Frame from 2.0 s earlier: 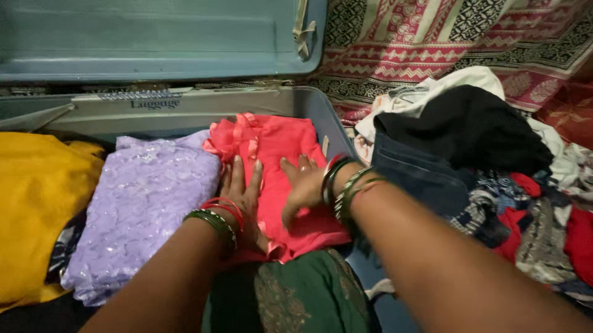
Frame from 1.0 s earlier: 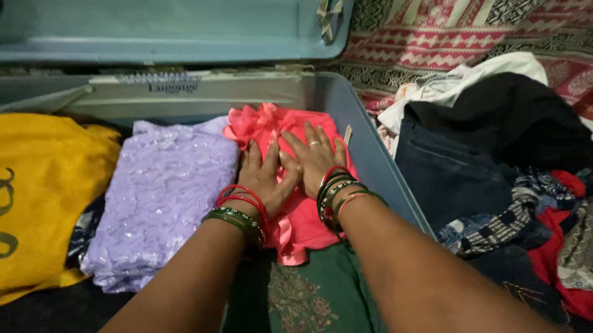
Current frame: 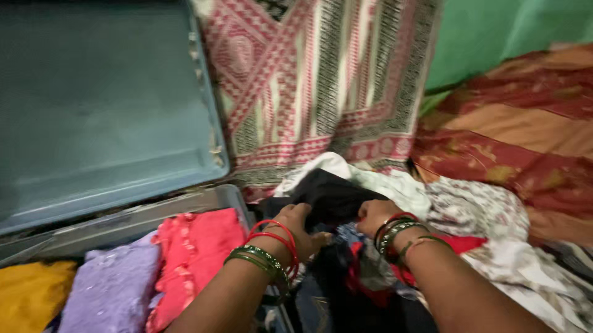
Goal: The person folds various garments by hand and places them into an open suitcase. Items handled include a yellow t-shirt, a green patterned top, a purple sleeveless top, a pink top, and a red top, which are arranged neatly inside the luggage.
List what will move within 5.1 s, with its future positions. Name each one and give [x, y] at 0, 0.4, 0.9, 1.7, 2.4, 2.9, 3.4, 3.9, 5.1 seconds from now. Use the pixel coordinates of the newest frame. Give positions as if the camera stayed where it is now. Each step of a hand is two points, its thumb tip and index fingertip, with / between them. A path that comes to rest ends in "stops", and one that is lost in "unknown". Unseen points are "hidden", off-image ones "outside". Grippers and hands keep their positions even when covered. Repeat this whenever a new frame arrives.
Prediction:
red sleeveless top with blue patterned fabric: [375, 261] [381, 248] [380, 199] [232, 117] outside outside outside hidden outside
left hand: [329, 238]/[308, 208] [338, 240]/[320, 205] [332, 204]/[311, 162] outside/[147, 2] unknown
right hand: [357, 228]/[362, 217] [370, 253]/[365, 242] [398, 123]/[407, 119] outside [176, 145]/[200, 105] outside outside unknown

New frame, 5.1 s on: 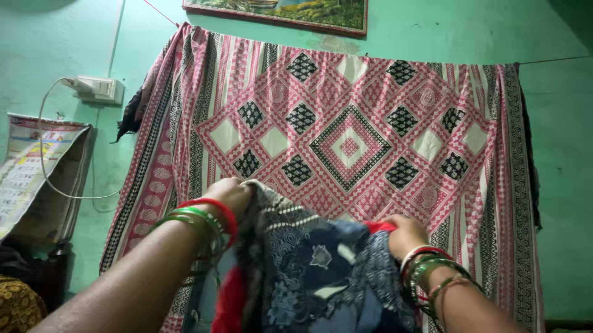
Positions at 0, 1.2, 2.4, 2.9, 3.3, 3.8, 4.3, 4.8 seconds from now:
red sleeveless top with blue patterned fabric: [315, 268] [320, 278] [302, 275] [328, 269] [335, 270] [329, 276] [331, 269] [318, 262]
left hand: [243, 199]/[241, 200] [344, 270]/[306, 215] [301, 191]/[299, 191] [321, 245]/[300, 224] [316, 215]/[312, 214] [316, 214]/[300, 213] [300, 276]/[291, 249] [232, 212]/[232, 205]
right hand: [388, 230]/[384, 221] [347, 217]/[341, 221] [300, 236]/[300, 226] [335, 199]/[326, 201] [349, 205]/[346, 211] [341, 181]/[327, 191] [360, 146]/[342, 156] [392, 170]/[381, 177]

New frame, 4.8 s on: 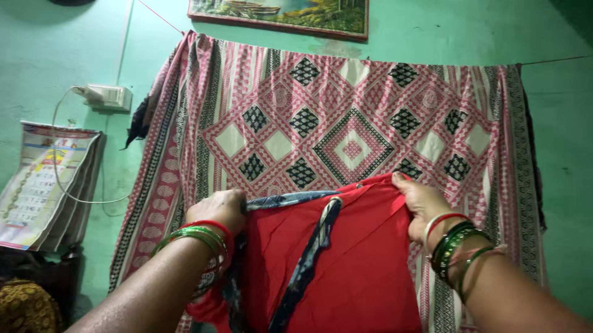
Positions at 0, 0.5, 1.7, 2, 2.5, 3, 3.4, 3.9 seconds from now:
red sleeveless top with blue patterned fabric: [324, 264] [305, 270] [288, 287] [289, 282] [291, 287] [296, 296] [294, 279] [296, 261]
left hand: [239, 216]/[240, 208] [214, 205]/[213, 203] [206, 204]/[205, 200] [213, 207]/[212, 205] [212, 225]/[211, 208] [203, 241]/[204, 225] [197, 204]/[199, 202] [229, 185]/[241, 172]
right hand: [395, 173]/[384, 180] [392, 197]/[387, 195] [369, 214]/[362, 199] [364, 209]/[362, 192] [355, 192]/[362, 176] [344, 201]/[364, 171] [348, 202]/[365, 172] [364, 162]/[371, 125]

